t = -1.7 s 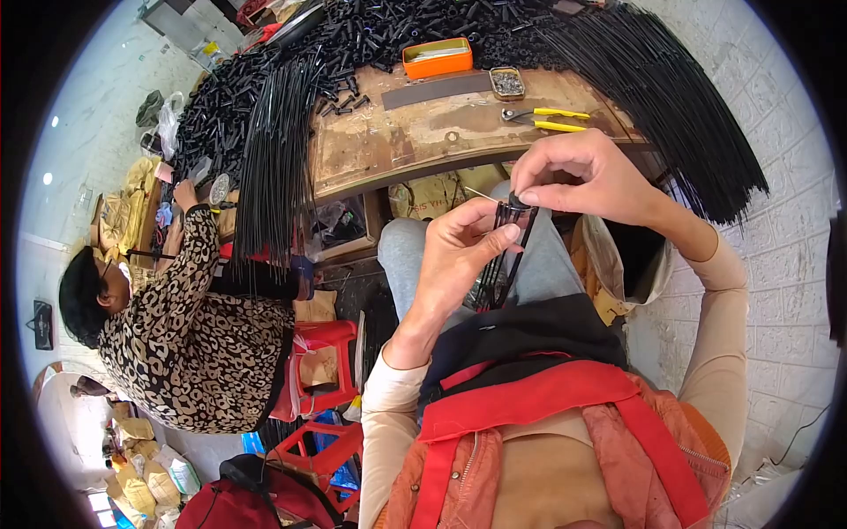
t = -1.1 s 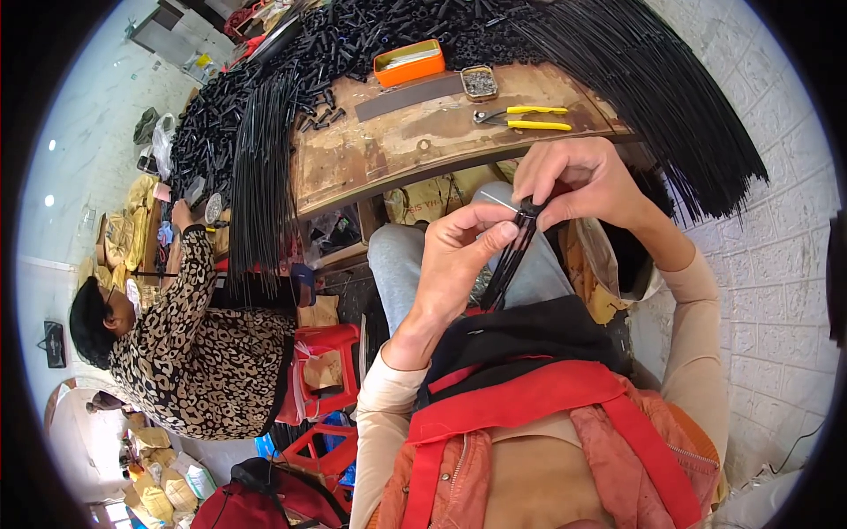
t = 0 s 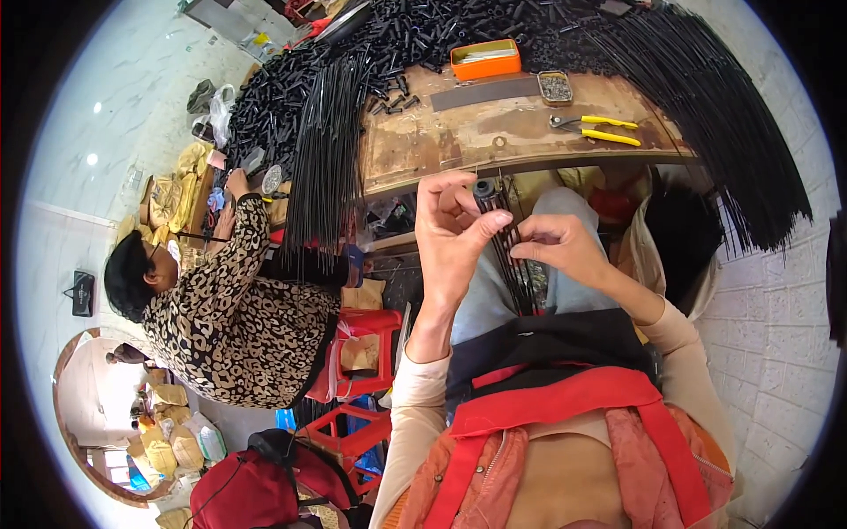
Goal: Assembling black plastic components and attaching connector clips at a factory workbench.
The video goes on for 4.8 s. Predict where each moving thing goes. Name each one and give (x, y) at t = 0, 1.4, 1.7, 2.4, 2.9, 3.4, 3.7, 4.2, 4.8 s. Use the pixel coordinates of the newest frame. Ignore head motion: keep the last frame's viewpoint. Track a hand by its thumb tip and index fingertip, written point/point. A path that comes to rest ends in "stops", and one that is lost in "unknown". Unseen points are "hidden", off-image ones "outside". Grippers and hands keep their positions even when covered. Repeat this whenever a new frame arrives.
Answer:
black rib assembly with tubular plastic hub: (506, 245) (503, 209) (499, 221) (506, 278) (487, 279) (494, 295) (523, 295) (533, 272) (519, 273)
yellow-handled cutting pliers: (592, 127) (590, 129) (597, 118) (554, 207) (555, 260) (558, 275) (589, 313) (598, 289) (584, 271)
left hand: (508, 214)/(470, 178) (508, 196)/(513, 196) (509, 206)/(508, 210) (523, 266)/(516, 250) (491, 251)/(497, 220) (515, 286)/(506, 242) (548, 307)/(551, 269) (553, 281)/(562, 249) (537, 271)/(541, 250)
right hand: (516, 257)/(511, 246) (600, 147)/(604, 119) (605, 136)/(600, 128) (539, 264)/(542, 242) (563, 260)/(535, 223) (576, 265)/(549, 237) (590, 351)/(580, 304) (601, 327)/(597, 297) (593, 284)/(595, 256)

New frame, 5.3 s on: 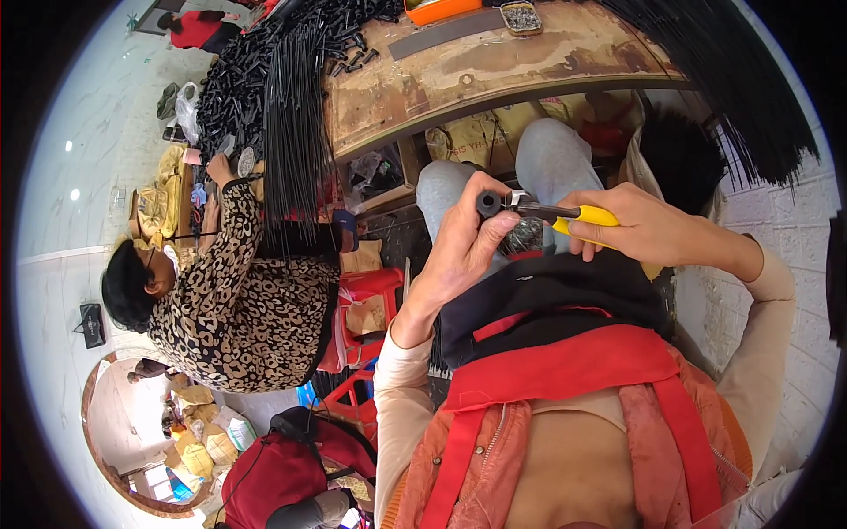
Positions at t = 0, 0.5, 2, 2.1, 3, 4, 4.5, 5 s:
black rib assembly with tubular plastic hub: (492, 217) (448, 187) (476, 201) (474, 201) (495, 205) (473, 202) (474, 203) (484, 189)
yellow-handled cutting pliers: (562, 216) (558, 90) outside outside (558, 125) (540, 186) (550, 192) (560, 174)
left hand: (514, 215)/(505, 200) (403, 179)/(427, 131) (475, 184)/(500, 171) (471, 184)/(496, 170) (466, 167)/(509, 140) (444, 160)/(490, 168) (444, 167)/(488, 176) (457, 155)/(503, 156)
right hand: (571, 230)/(562, 227) (558, 96)/(554, 77) (520, 4)/(523, 10) (514, 8)/(516, 14) (515, 172)/(515, 157) (553, 206)/(549, 193) (551, 206)/(565, 213) (558, 195)/(550, 179)

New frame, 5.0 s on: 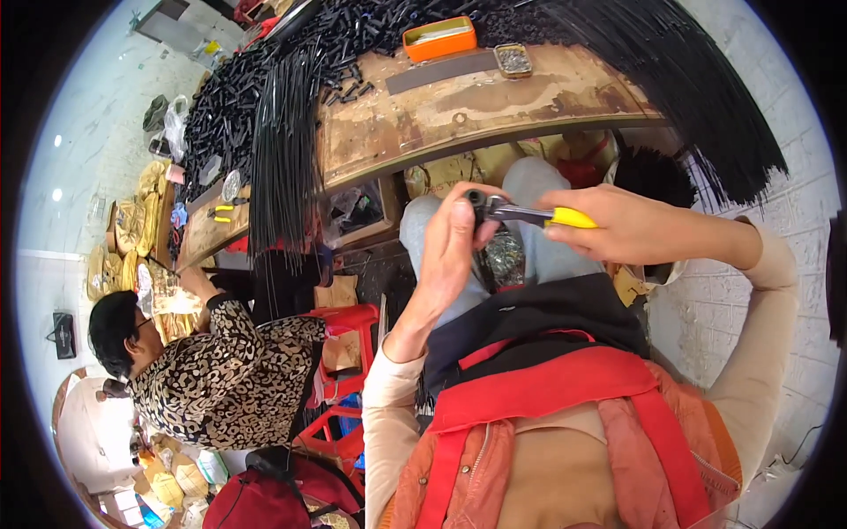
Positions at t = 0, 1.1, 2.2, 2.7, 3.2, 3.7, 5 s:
yellow-handled cutting pliers: (549, 216) (583, 104) stops
bunch of thin black ribs: hidden hidden (649, 83) (643, 46) outside (385, 64) (405, 117)
left hand: (456, 198)/(494, 200) (411, 289)/(408, 288) (414, 293)/(415, 288) (409, 288)/(410, 281) (453, 66)/(467, 57) (367, 57)/(409, 52) (420, 140)/(440, 135)
right hand: (546, 235)/(536, 220) (638, 72)/(650, 72) (624, 63)/(633, 67) (594, 10)/(615, 21) outside (538, 43)/(554, 44) (381, 47)/(423, 52)

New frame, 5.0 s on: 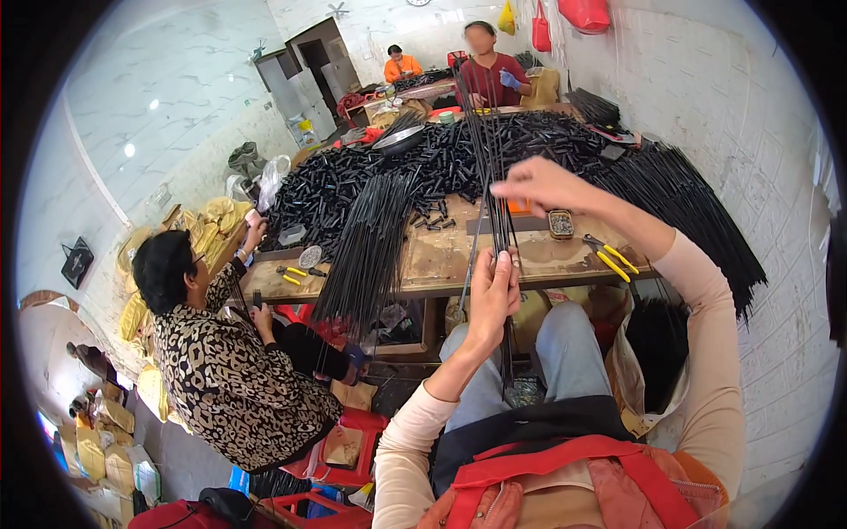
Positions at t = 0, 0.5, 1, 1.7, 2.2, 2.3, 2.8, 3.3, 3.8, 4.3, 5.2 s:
bunch of thin black ribs: (498, 238) (484, 229) (490, 231) (491, 237) (484, 239) (471, 247) (502, 240) (521, 248) (524, 252) (516, 246) (516, 246)
left hand: (504, 254)/(515, 255) (492, 246)/(501, 256) (495, 242)/(502, 254) (501, 245)/(490, 240) (484, 243)/(482, 235) (468, 245)/(466, 239) (496, 243)/(506, 241) (515, 277)/(532, 277) (525, 247)/(542, 252) (521, 258)/(533, 255) (511, 236)/(529, 244)
right hand: (495, 189)/(515, 199) (490, 237)/(519, 253) (496, 235)/(510, 244) (502, 239)/(504, 252) (511, 221)/(512, 233) (528, 202)/(529, 213) (508, 214)/(508, 218) (494, 133)/(481, 143) (511, 168)/(491, 169) (508, 183)/(488, 184) (502, 200)/(489, 203)

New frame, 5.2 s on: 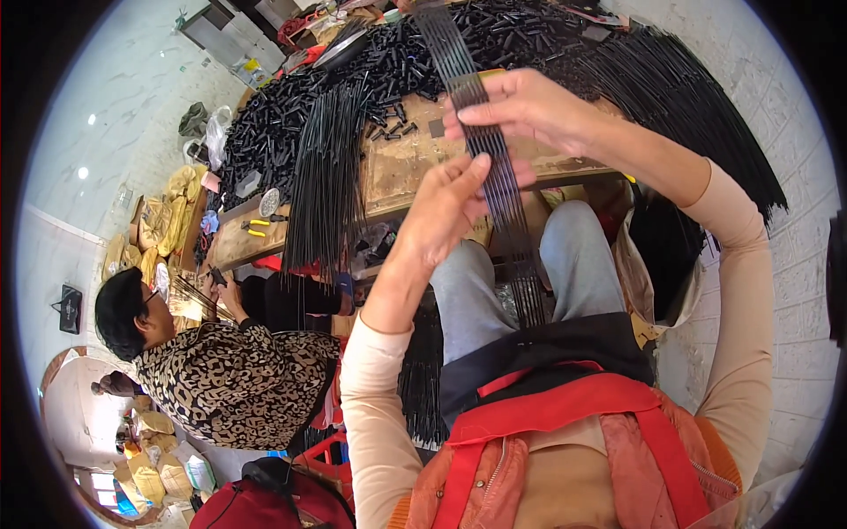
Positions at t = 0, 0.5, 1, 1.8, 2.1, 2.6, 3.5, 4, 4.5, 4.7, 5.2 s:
bunch of thin black ribs: (492, 165) (486, 175) (482, 148) (478, 132) (478, 141) (482, 153) (481, 152) (480, 153) (480, 155) (481, 157) (489, 165)
thin silver wire: hidden hidden hidden hidden hidden hidden hidden hidden (479, 118) (483, 119) (475, 155)
left hand: (483, 153)/(511, 158) (453, 115)/(491, 122) (470, 147)/(476, 133) (483, 165)/(488, 139) (481, 139)/(480, 115) (482, 140)/(479, 108) (474, 132)/(475, 119) (475, 132)/(478, 120) (473, 135)/(474, 123) (476, 133)/(479, 122) (501, 211)/(496, 160)
right hand: (463, 107)/(446, 112) (496, 231)/(487, 224) (488, 197)/(483, 190) (486, 89)/(486, 88) (497, 61)/(497, 59) (501, 222)/(499, 220) (527, 132)/(485, 112) (521, 132)/(487, 109) (526, 127)/(502, 107) (535, 122)/(510, 102) (514, 90)/(507, 85)

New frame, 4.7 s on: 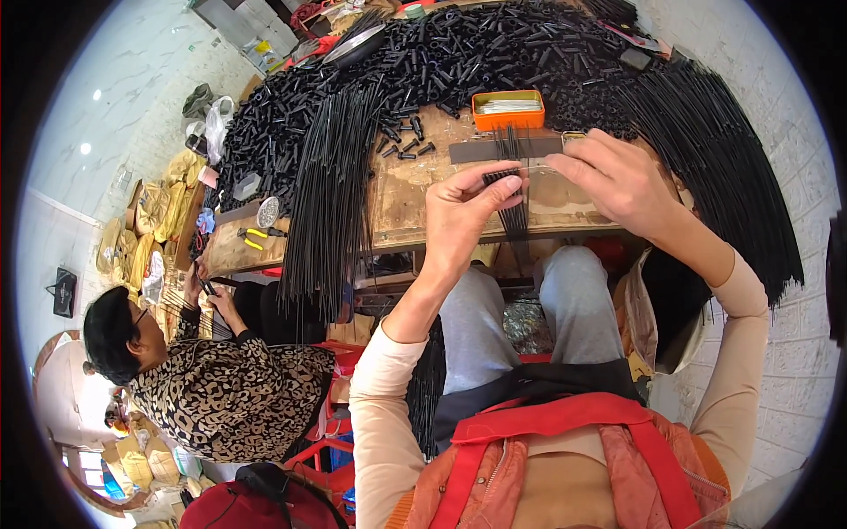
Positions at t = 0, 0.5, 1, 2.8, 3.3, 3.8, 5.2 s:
bunch of thin black ribs: (513, 209) (514, 200) (514, 193) (517, 195) (517, 195) (517, 195) (517, 254)
thin silver wire: (524, 167) (499, 186) (496, 238) (490, 235) (497, 231) (503, 227) (508, 392)
left hand: (512, 181)/(516, 165) (519, 250)/(522, 197) (528, 252)/(537, 203) (529, 246)/(542, 196) unknown
right hand: (582, 178)/(560, 154) (552, 120)/(545, 111) (515, 105)/(516, 105) (530, 131)/(524, 125) (531, 127)/(530, 123) (540, 130)/(542, 128) (550, 143)/(533, 137)

